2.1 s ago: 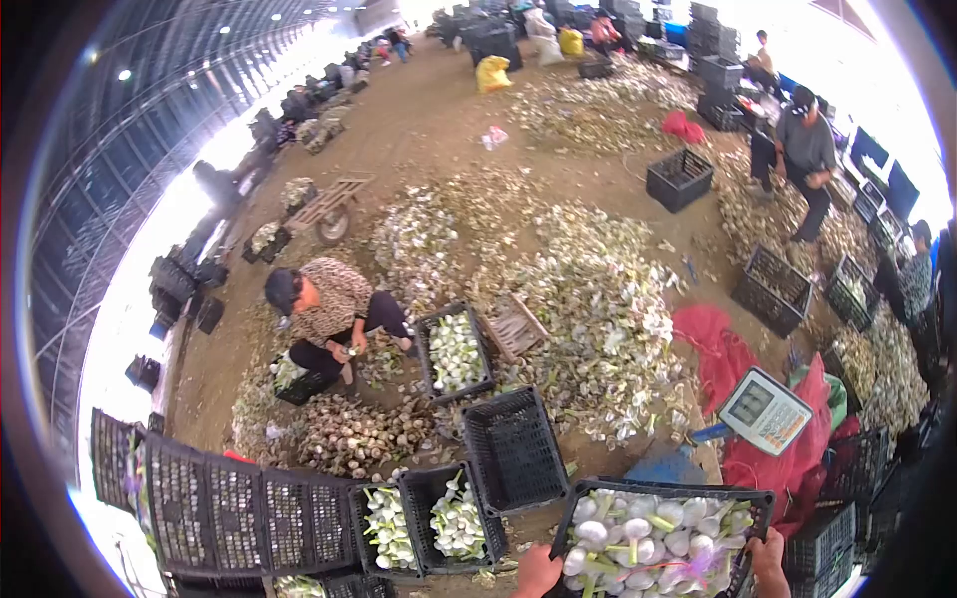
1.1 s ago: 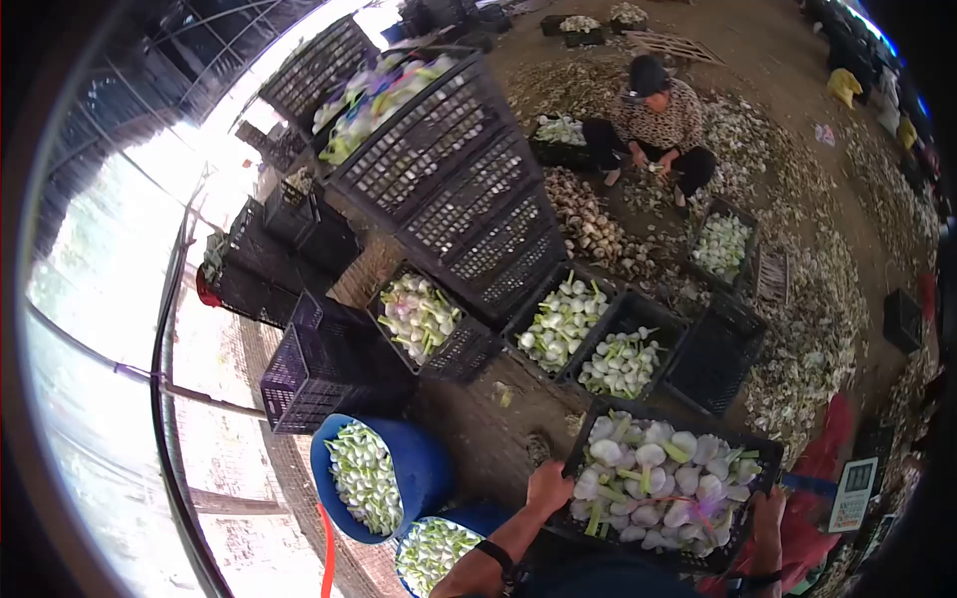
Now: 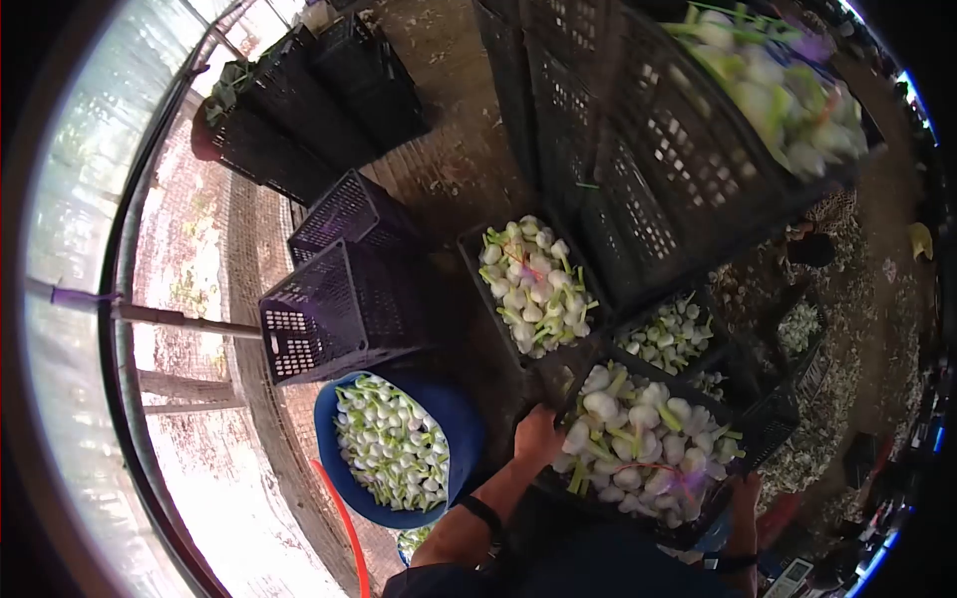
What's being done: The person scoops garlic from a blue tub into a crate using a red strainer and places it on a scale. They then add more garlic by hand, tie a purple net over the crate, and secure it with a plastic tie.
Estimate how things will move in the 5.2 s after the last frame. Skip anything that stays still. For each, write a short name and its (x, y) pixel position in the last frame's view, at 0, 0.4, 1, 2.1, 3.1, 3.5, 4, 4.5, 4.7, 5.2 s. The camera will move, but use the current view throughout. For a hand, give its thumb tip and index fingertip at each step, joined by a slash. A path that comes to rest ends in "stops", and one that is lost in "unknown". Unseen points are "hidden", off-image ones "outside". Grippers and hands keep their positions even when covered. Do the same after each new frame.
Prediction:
black crate full of garlic: (646, 446) (571, 338) (528, 253) (526, 280) stops
left hand: (561, 430)/(555, 423) (491, 277)/(493, 270) (478, 185)/(481, 180) (548, 564)/(547, 561) (534, 577)/(537, 575) (520, 581)/(523, 578) (598, 585)/(603, 580) (609, 571)/(612, 565) (585, 566)/(586, 561) (607, 573)/(609, 570)
right hand: (734, 479)/(734, 471) (667, 417)/(668, 411) (592, 326)/(592, 329) (590, 311)/(592, 320) (599, 307)/(600, 311) (568, 329)/(566, 353) (335, 302)/(367, 287) (344, 315)/(376, 300) (335, 315)/(365, 297) (348, 305)/(354, 301)

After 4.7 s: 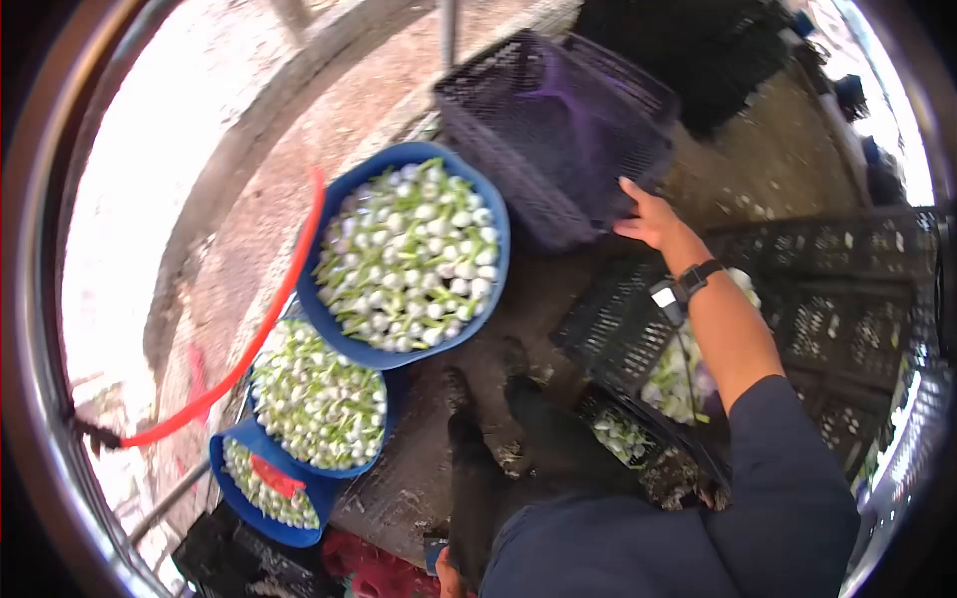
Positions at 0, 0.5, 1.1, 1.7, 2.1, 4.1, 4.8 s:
purple-black crate lined with purple net: (553, 132) (560, 127) (462, 333) (367, 553) (378, 567) (328, 534) (328, 534)
red plastic strainer: (275, 475) (275, 475) (275, 475) (275, 475) (275, 475) (287, 445) (325, 391)
left hand: (456, 548)/(457, 543) (464, 568)/(464, 564) (401, 547)/(395, 529) outside/(426, 581) (409, 587)/(409, 580) (462, 580)/(468, 576) (401, 559)/(396, 554)
right hand: (622, 181)/(628, 197) (630, 188)/(623, 186) (626, 424)/(620, 408) (396, 555)/(380, 542) (394, 566)/(388, 556) (301, 492)/(298, 486) (317, 430)/(326, 427)

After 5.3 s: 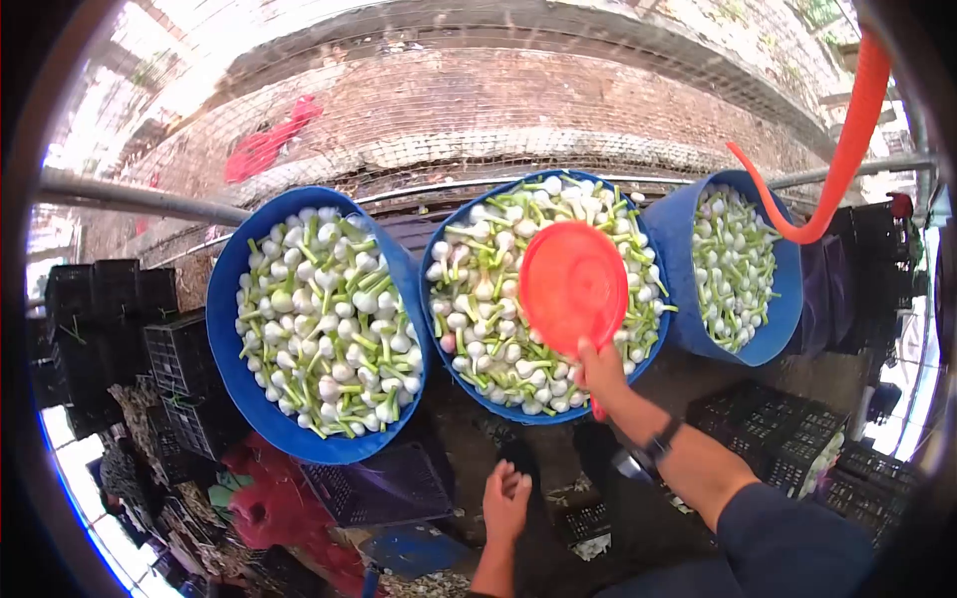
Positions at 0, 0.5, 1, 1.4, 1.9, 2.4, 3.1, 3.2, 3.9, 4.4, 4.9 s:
red plastic strainer: (573, 289) (393, 483) (483, 506) (482, 500) (463, 491) (462, 488) (449, 493) (449, 497) (460, 496) (443, 492) (430, 496)
handful of garlic bulbs: hidden hidden hidden hidden hidden hidden hidden hidden (513, 322) (515, 303) (541, 307)
left hand: (527, 480)/(505, 464) (416, 513)/(408, 494) (493, 529)/(486, 519) (491, 522)/(482, 511) (470, 510)/(460, 498) (468, 508)/(457, 496) (452, 507)/(441, 498) (449, 508)/(439, 499) (458, 510)/(443, 496) (447, 513)/(433, 499) (433, 514)/(423, 501)
right hand: (580, 341)/(576, 349) (515, 271)/(520, 248) (491, 287)/(482, 261) (453, 328)/(442, 312) (481, 353)/(462, 341) (508, 317)/(502, 303) (510, 304)/(516, 306) (502, 311)/(507, 311) (499, 302)/(492, 324) (509, 310)/(510, 296) (587, 306)/(587, 291)

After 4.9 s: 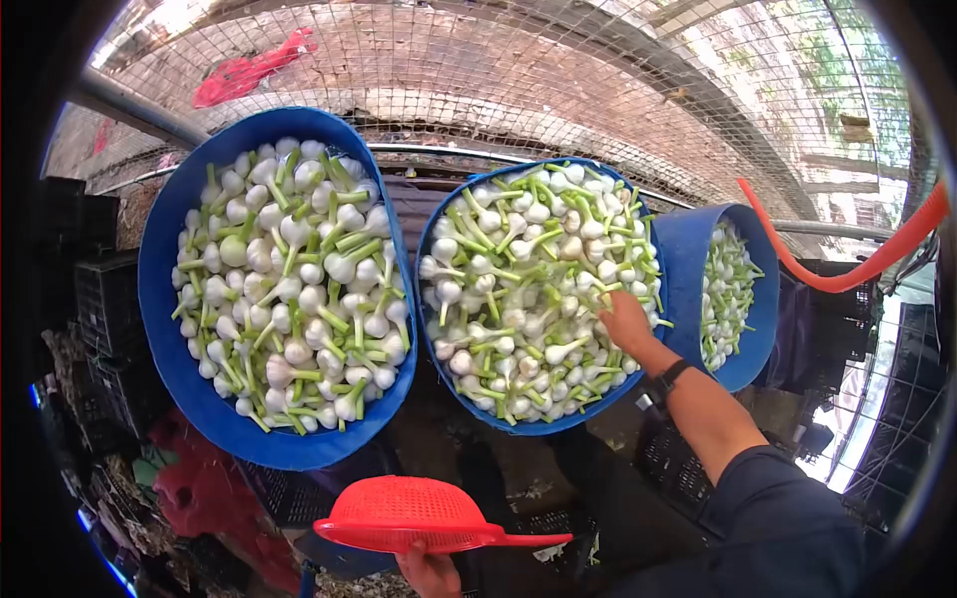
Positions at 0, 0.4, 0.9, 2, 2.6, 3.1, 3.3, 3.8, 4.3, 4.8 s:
red plastic strainer: (405, 516) (408, 511) (402, 521) (420, 539) (413, 543) (408, 548) (401, 554) (385, 595) (376, 596) (424, 557)
handful of garlic bulbs: (556, 305) (572, 312) (593, 320) (512, 396) (542, 374) (499, 379) (498, 378) (524, 358) (332, 466) (332, 466)
left hand: (420, 543)/(401, 524) (420, 540)/(407, 521) (418, 548)/(407, 525) (446, 565)/(420, 542) (433, 572)/(408, 548) (431, 572)/(410, 550) (422, 577)/(402, 557) outside/(391, 597) outside/(400, 597) (447, 585)/(433, 563)
right hand: (601, 312)/(602, 297) (532, 336)/(541, 317) (591, 322)/(590, 317) (528, 415)/(531, 396) (555, 373)/(557, 365) (493, 396)/(496, 376) (492, 390)/(495, 380) (493, 408)/(500, 401) (371, 520)/(359, 482) (582, 317)/(606, 311)

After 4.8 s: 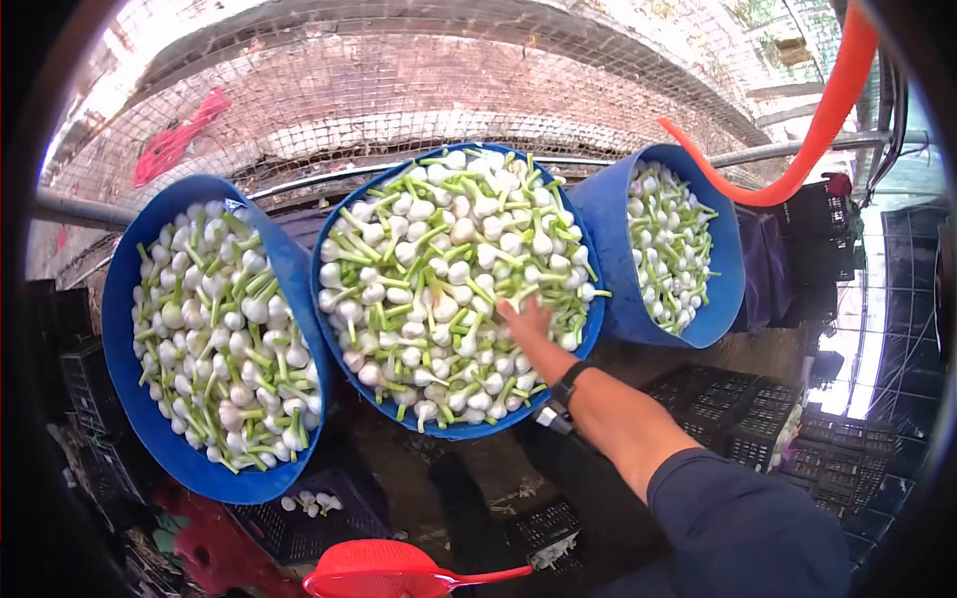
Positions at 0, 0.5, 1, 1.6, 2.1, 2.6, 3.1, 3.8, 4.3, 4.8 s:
red plastic strainer: (378, 573) (409, 544) (421, 526) (424, 520) (431, 536) (459, 556) (453, 561) (458, 562) (451, 590) outside
handful of garlic bulbs: hidden hidden (496, 294) (531, 268) (558, 266) (536, 342) (559, 324) (544, 348) (557, 333) (332, 497)
left hand: outside/(392, 578) (429, 566)/(420, 548) (447, 547)/(432, 532) (445, 541)/(431, 527) (460, 554)/(442, 537) (485, 573)/(470, 558) (484, 576)/(468, 560) (488, 582)/(458, 567) outside/(454, 597) outside
right hand: (498, 305)/(531, 293) (538, 270)/(551, 253) (520, 266)/(527, 272) (537, 242)/(542, 222) (562, 242)/(559, 248) (562, 346)/(553, 331) (556, 331)/(547, 327) (562, 359)/(562, 353) (538, 391)/(526, 379) (353, 554)/(337, 515)

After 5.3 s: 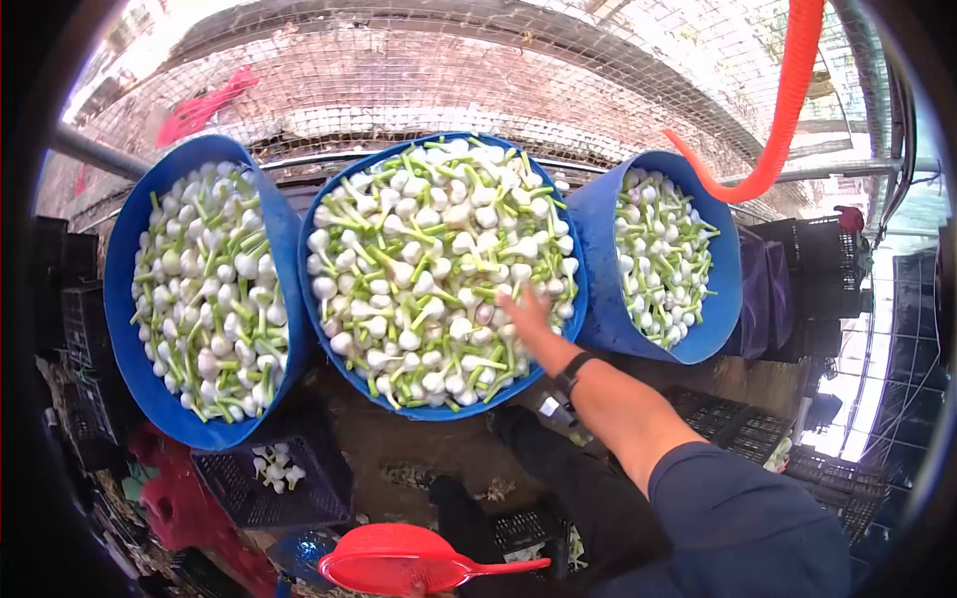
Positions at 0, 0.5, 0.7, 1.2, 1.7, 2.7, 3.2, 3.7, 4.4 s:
red plastic strainer: (393, 561) (414, 533) (421, 532) (425, 532) (415, 536) (290, 557) (214, 313) (241, 314) (225, 333)
left hand: (415, 584)/(407, 566) (438, 557)/(424, 541) (443, 556)/(428, 540) (444, 556)/(430, 541) (439, 570)/(417, 554) outside/(316, 589) outside (422, 596)/(431, 591) outside
right hand: (499, 297)/(529, 287) (469, 312)/(476, 285) (550, 261)/(559, 237) (539, 286)/(538, 270) (500, 380)/(496, 369) (325, 586)/(333, 568) (234, 323)/(224, 267) (252, 319)/(258, 319) (232, 328)/(238, 336)

